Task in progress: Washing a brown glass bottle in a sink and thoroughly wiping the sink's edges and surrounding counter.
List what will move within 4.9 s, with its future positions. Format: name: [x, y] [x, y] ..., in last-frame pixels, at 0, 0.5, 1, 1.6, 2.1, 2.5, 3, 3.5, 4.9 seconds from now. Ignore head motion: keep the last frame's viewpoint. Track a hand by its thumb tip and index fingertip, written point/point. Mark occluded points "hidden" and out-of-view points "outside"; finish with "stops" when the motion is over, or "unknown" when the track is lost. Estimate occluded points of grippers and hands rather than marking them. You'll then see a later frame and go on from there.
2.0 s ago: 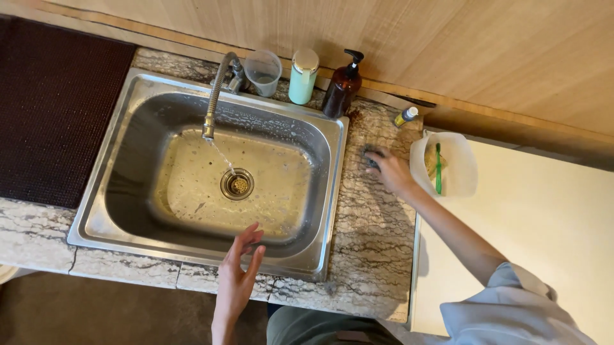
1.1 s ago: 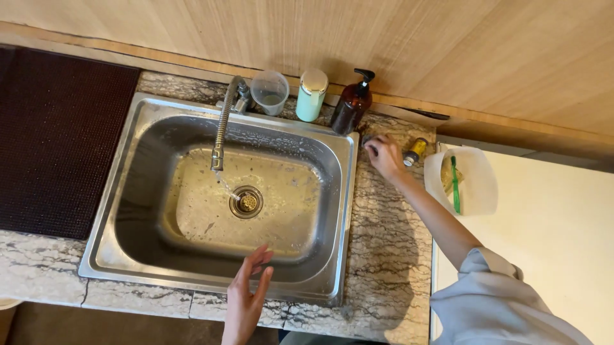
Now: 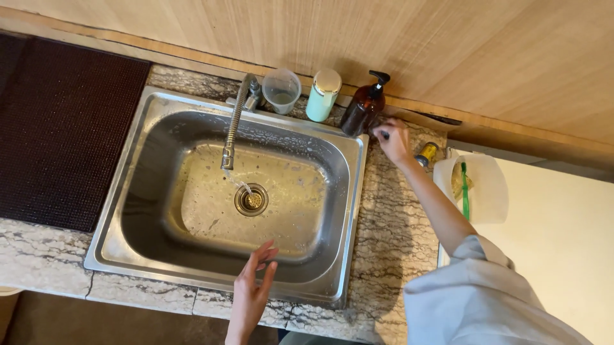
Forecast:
grey steel wool scrubber: [382, 132] [385, 147] [378, 144] [383, 156] [384, 134] [388, 138] [387, 149] [379, 168] [370, 240]
left hand: [274, 265]/[272, 244] [272, 266]/[272, 246] [270, 272]/[271, 250] [263, 276]/[265, 256] [254, 282]/[255, 261] [261, 277]/[262, 257] [260, 281]/[262, 262] [271, 286]/[273, 267] [291, 300]/[296, 277]
right hand: [377, 136]/[375, 133] [376, 145]/[374, 143] [373, 146]/[370, 146] [374, 149]/[371, 149] [376, 136]/[373, 134] [381, 136]/[377, 135] [377, 148]/[374, 147] [371, 166]/[368, 166] [358, 232]/[357, 228]

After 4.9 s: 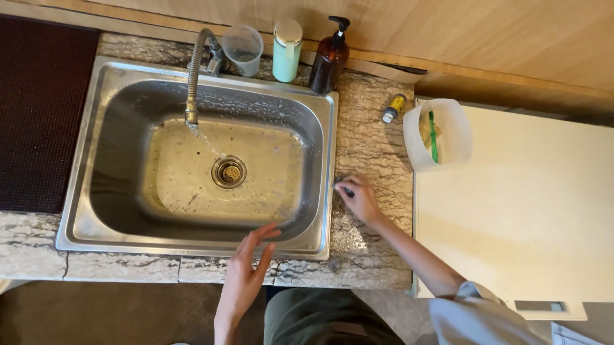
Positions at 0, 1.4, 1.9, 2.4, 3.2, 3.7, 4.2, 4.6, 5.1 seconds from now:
grey steel wool scrubber: [347, 192] [348, 86] [365, 96] [352, 128] [342, 224] [346, 228] [344, 221] [363, 189] [363, 189]
left hand: [272, 246]/[275, 226] [249, 247]/[249, 229] [249, 252]/[250, 234] [268, 249]/[271, 229] [287, 279]/[289, 257] [280, 300]/[283, 277] [253, 300]/[259, 279] [179, 305]/[190, 283] [164, 301]/[179, 280]
right hand: [336, 186]/[335, 182] [344, 88]/[341, 86] [358, 97]/[356, 95] [344, 130]/[341, 130] [336, 221]/[335, 221] [335, 224]/[332, 221] [342, 218]/[340, 219] [329, 201]/[337, 179] [324, 218]/[334, 196]

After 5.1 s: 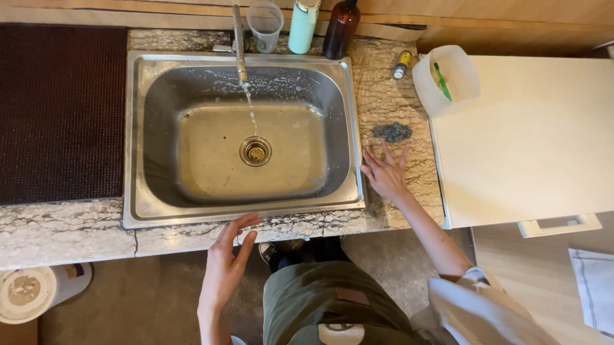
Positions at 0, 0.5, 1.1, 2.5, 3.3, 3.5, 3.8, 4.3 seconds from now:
grey steel wool scrubber: [391, 132] [388, 133] [372, 163] [311, 224] [347, 222] [348, 220] [357, 215] [358, 218]
left hand: [253, 232]/[259, 217] [261, 237]/[265, 221] [255, 234]/[259, 219] [150, 236]/[153, 221] [153, 216]/[162, 201] [158, 215]/[166, 199] [175, 208]/[184, 195] [180, 206]/[190, 192]
right hand: [359, 167]/[362, 148] [384, 140]/[382, 128] [371, 164]/[370, 160] [314, 217]/[312, 218] [347, 216]/[343, 213] [349, 213]/[347, 210] [359, 216]/[353, 211] [360, 213]/[355, 208]

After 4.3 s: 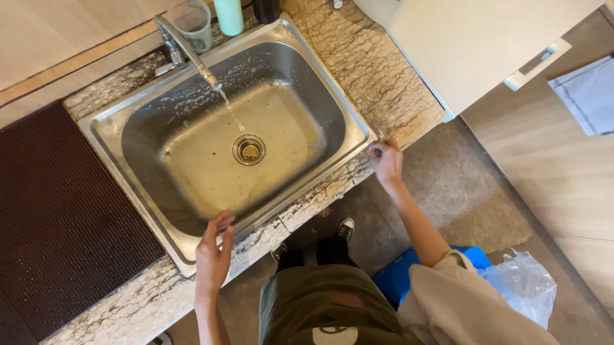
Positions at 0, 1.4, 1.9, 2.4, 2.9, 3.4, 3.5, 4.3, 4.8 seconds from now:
grey steel wool scrubber: [377, 152] [297, 215] [286, 220] [253, 236] [273, 220] [286, 214] [263, 227] [260, 233] [315, 195]
left hand: [229, 228]/[228, 213] [203, 249]/[202, 233] [200, 251]/[198, 237] [196, 256]/[196, 240] [189, 300]/[187, 284] [169, 312]/[167, 299] [160, 309]/[158, 296] [174, 276]/[181, 265] [224, 250]/[231, 242]
right hand: [375, 148]/[368, 146] [294, 209]/[293, 210] [286, 213]/[285, 213] [255, 240]/[252, 240] [272, 220]/[271, 222] [277, 216]/[276, 217] [257, 232]/[254, 233] [258, 230]/[257, 233] [306, 194]/[305, 196]

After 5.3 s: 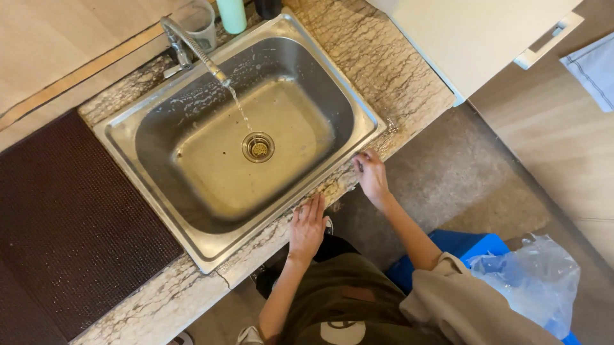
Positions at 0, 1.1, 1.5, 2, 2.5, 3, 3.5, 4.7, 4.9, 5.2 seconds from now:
grey steel wool scrubber: [360, 163] [358, 163] [330, 186] [290, 214] [306, 202] [322, 189] [339, 176] [322, 31] stops
left hand: [327, 217]/[322, 197] [331, 195]/[332, 181] [283, 201]/[285, 188] [258, 226]/[260, 212] [216, 268]/[218, 254] [205, 286]/[206, 271] [222, 249]/[224, 234] [220, 131]/[226, 122] [219, 119]/[225, 110] [226, 111]/[230, 101]
right hand: [350, 165]/[351, 165] [356, 160]/[355, 159] [330, 184]/[328, 184] [290, 217]/[290, 217] [268, 236]/[265, 236] [257, 242]/[259, 244] [326, 158]/[327, 156] [212, 93]/[223, 97] [212, 93]/[223, 95] [245, 79]/[262, 83]

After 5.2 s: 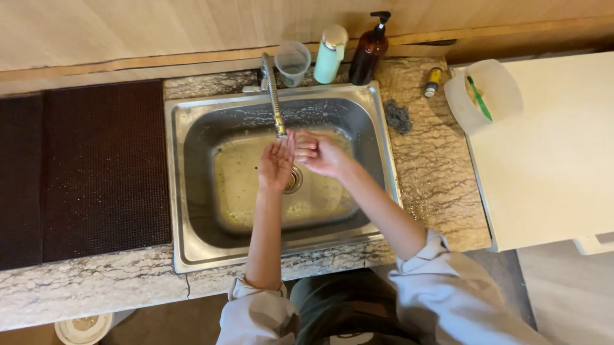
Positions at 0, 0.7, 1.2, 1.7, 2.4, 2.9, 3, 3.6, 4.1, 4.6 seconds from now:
grey steel wool scrubber: [397, 116] [397, 116] [397, 116] [397, 116] [397, 116] [397, 116] [394, 116] [472, 73] [466, 85] [466, 85]
left hand: [274, 141]/[282, 135] [277, 149]/[282, 141] [273, 165]/[281, 157] [249, 176]/[257, 165] [262, 169]/[268, 159] [279, 151]/[281, 144] [278, 155]/[281, 149] [271, 165]/[274, 161] [274, 165]/[277, 160] [268, 177]/[270, 171]
right hand: [303, 127]/[316, 138] [435, 174]/[433, 170] [387, 187]/[382, 169] [274, 127]/[273, 134] [367, 126]/[377, 148] [400, 130]/[404, 127] [394, 127]/[406, 109] [466, 82]/[486, 68] [422, 87]/[437, 72] [427, 76]/[431, 59]

